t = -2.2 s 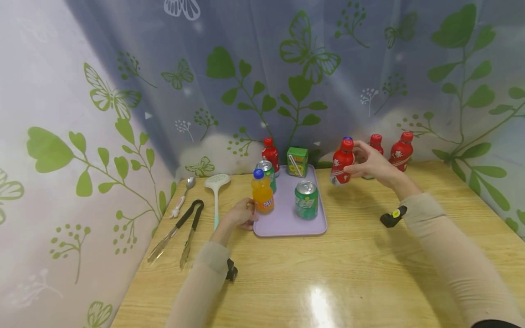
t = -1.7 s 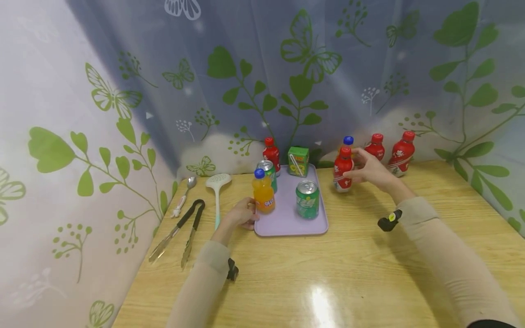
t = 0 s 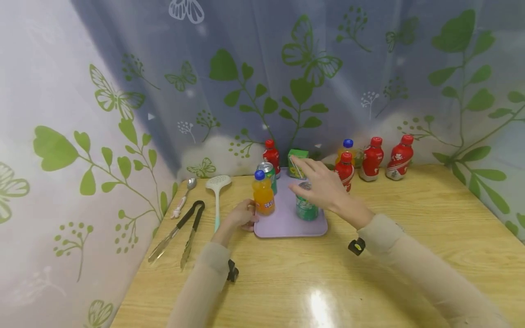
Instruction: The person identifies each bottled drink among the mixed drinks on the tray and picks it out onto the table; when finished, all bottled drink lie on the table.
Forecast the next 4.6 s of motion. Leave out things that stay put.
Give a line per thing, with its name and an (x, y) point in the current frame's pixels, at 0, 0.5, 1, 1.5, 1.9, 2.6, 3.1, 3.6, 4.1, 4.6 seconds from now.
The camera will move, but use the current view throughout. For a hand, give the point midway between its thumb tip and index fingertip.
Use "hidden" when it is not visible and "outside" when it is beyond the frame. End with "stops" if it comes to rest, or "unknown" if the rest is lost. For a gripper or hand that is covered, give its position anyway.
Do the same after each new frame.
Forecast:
right hand: (289, 171) (269, 178) (263, 182) (262, 183) (262, 185) (261, 185) (262, 182) (263, 177) (266, 174) (274, 174)

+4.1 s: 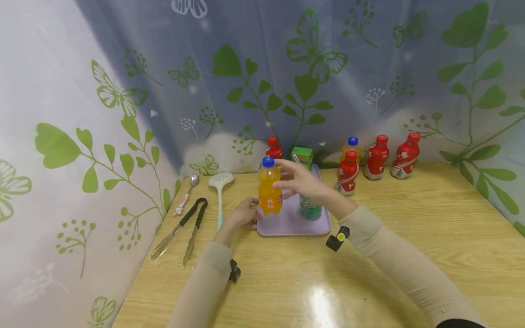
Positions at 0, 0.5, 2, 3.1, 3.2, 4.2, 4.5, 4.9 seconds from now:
orange soda bottle with blue cap: (270, 188) (274, 191) (313, 179) (379, 169) (380, 168) (377, 172) stops
right hand: (270, 173) (278, 172) (312, 160) (377, 155) (381, 156) (372, 159) (373, 161) (375, 162)

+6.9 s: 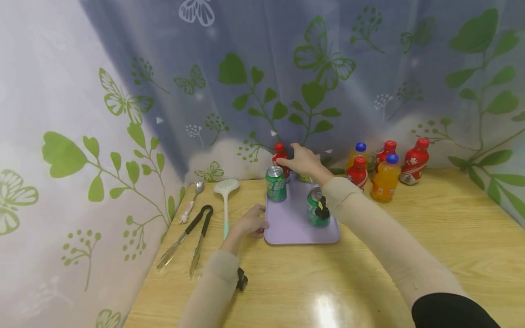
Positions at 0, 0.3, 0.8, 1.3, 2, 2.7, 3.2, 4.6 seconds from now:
red drink bottle: (281, 160) (281, 160) (281, 160) (280, 160) (281, 154) (287, 145) (293, 145) (302, 161)
right hand: (284, 153) (283, 155) (280, 155) (279, 158) (279, 152) (282, 140) (289, 138) (304, 147)

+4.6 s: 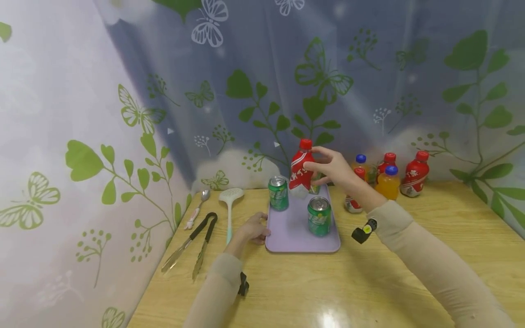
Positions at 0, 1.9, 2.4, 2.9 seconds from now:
red drink bottle: (302, 169) (402, 172) (423, 174) (421, 184)
right hand: (304, 156) (403, 156) (422, 163) (415, 173)

